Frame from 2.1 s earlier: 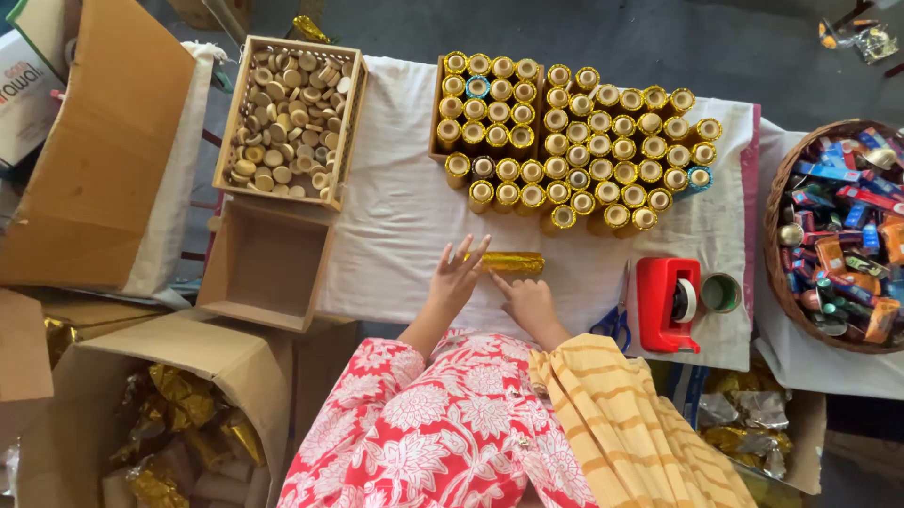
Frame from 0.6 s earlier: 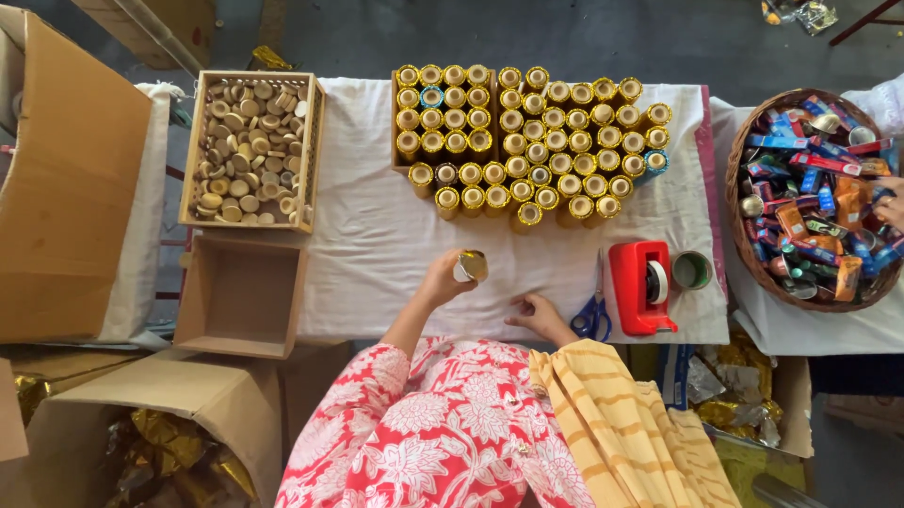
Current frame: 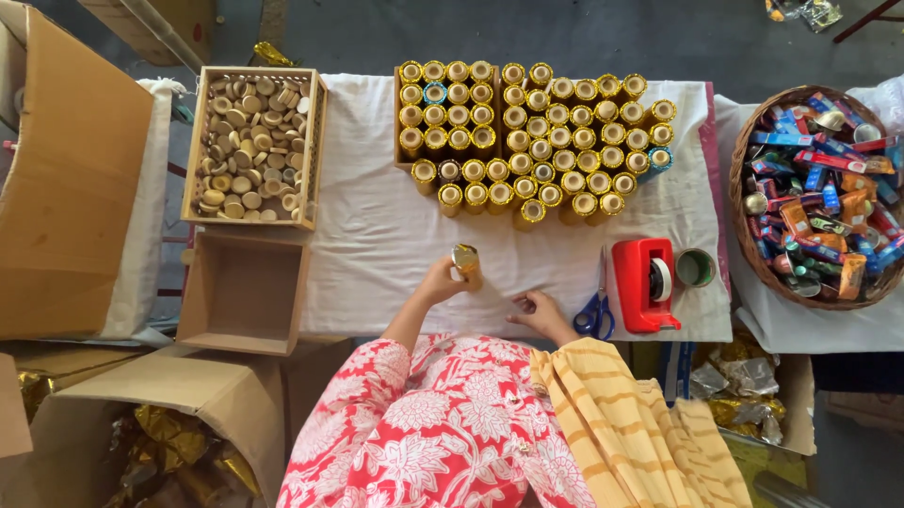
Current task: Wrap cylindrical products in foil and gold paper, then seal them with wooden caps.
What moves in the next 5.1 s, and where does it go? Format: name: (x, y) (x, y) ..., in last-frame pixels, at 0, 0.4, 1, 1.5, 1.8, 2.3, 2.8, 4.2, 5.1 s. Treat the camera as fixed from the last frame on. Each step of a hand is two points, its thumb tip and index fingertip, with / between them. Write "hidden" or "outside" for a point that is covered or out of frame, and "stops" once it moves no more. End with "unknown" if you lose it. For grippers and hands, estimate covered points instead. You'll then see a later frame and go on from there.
gold foil-wrapped tube: (468, 264) (471, 274) (477, 274) (476, 278) (482, 278) (478, 278) (477, 276) (471, 278) (470, 280)
left hand: (474, 287)/(475, 263) (466, 292)/(475, 263) (460, 278)/(461, 263) (465, 283)/(469, 260) (471, 283)/(477, 264) (471, 281)/(473, 271) (472, 276)/(470, 261) (445, 267)/(441, 263) (284, 214)/(282, 217)
right hand: (508, 320)/(514, 300) (507, 320)/(514, 300) (492, 275)/(490, 271) (492, 280)/(488, 275) (496, 283)/(492, 276) (490, 280)/(487, 271) (488, 298)/(475, 282) (476, 294)/(472, 283) (478, 295)/(476, 284)

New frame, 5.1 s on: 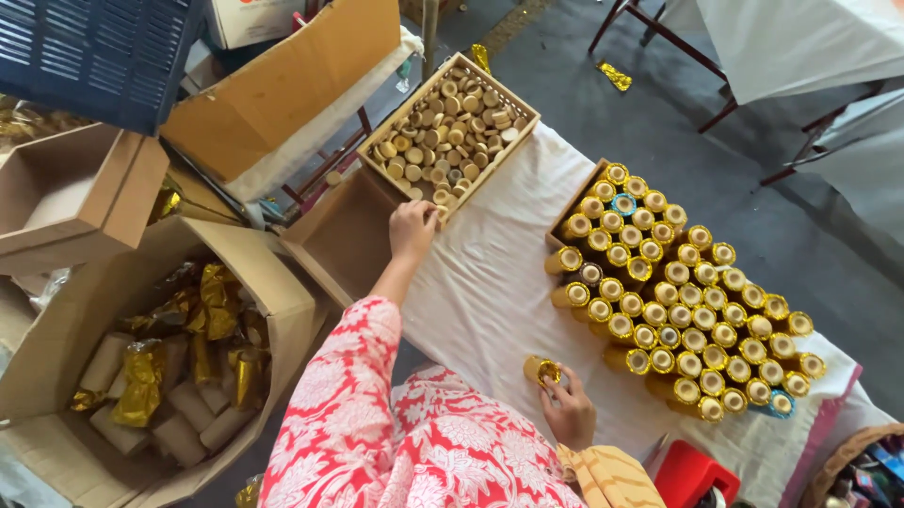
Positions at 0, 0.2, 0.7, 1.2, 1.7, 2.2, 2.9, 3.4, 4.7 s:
round wooden cap: hidden hidden hidden (446, 199) (441, 194) (523, 336) (554, 366) (556, 365) (549, 365)
left hand: (437, 212)/(434, 212) (438, 209)/(426, 187) (441, 214)/(430, 212) (438, 210)/(434, 215) (443, 190)/(440, 189) (519, 333)/(523, 331) (555, 368)/(554, 347) (551, 368)/(546, 345) (553, 364)/(542, 338)
right hand: (541, 388)/(546, 378) (540, 391)/(545, 380) (539, 393)/(544, 379) (538, 392)/(543, 379) (539, 393)/(545, 383) (544, 390)/(545, 380) (558, 402)/(573, 382) (555, 395)/(557, 378) (553, 395)/(579, 371)

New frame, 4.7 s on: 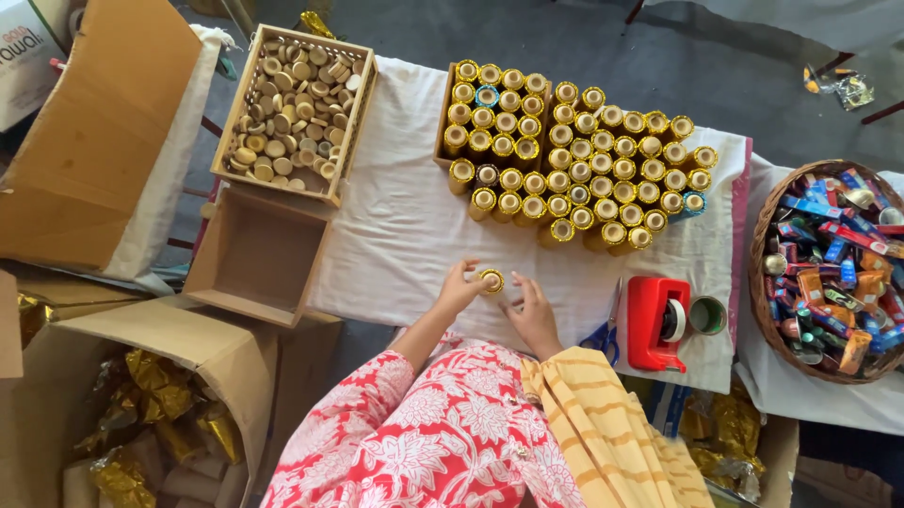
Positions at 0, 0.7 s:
left hand: (492, 277)/(476, 259) (444, 296)/(446, 290)

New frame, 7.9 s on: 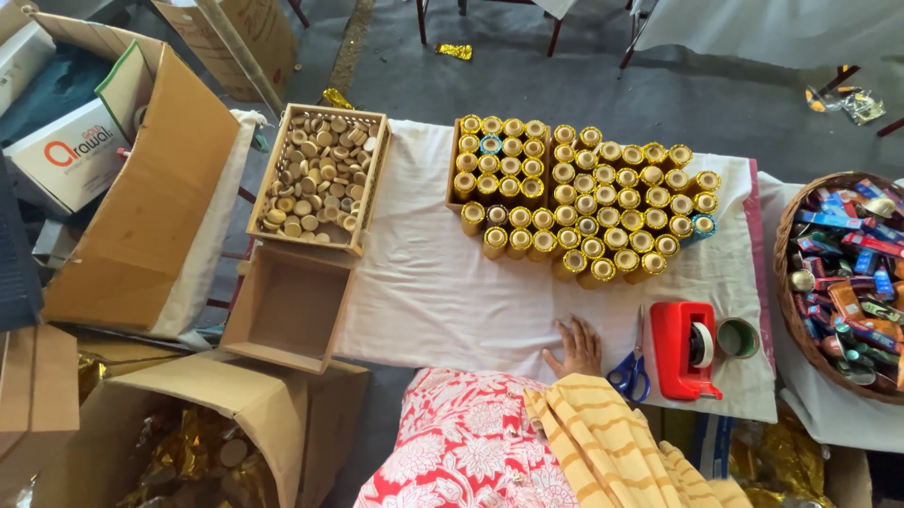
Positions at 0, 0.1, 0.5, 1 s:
bare brown cardboard tube: hidden hidden (336, 298) (513, 301)

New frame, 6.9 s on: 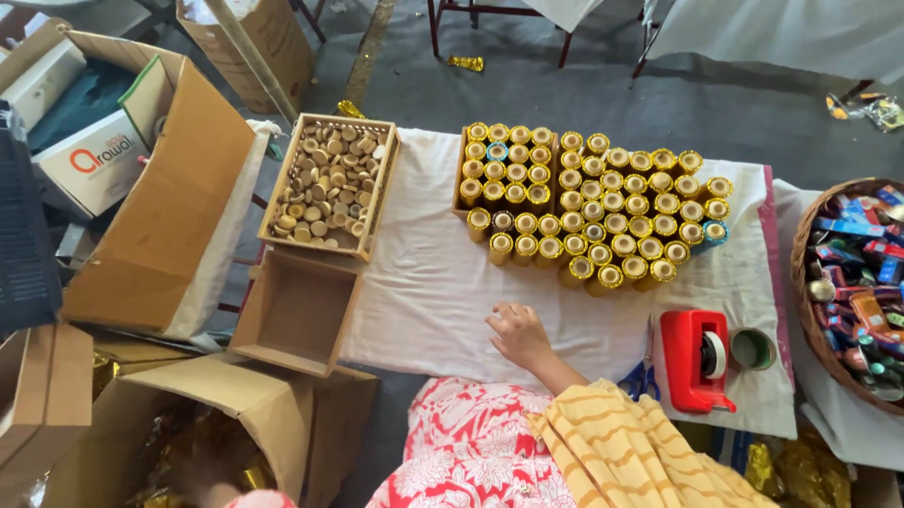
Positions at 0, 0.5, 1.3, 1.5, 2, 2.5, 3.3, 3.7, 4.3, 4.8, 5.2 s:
gold and silver foil sheet: hidden hidden (358, 319) (456, 314) (504, 330) (506, 342) (514, 352) (516, 352) (512, 335) (514, 329) (506, 338)
right hand: (491, 341)/(488, 321) (490, 340)/(487, 321) (486, 326)/(487, 306) (506, 332)/(504, 308) (534, 334)/(531, 328) (521, 341)/(520, 324) (521, 343)/(524, 336) (527, 338)/(534, 335) (551, 320)/(551, 316) (570, 318)/(576, 318) (559, 322)/(559, 309)

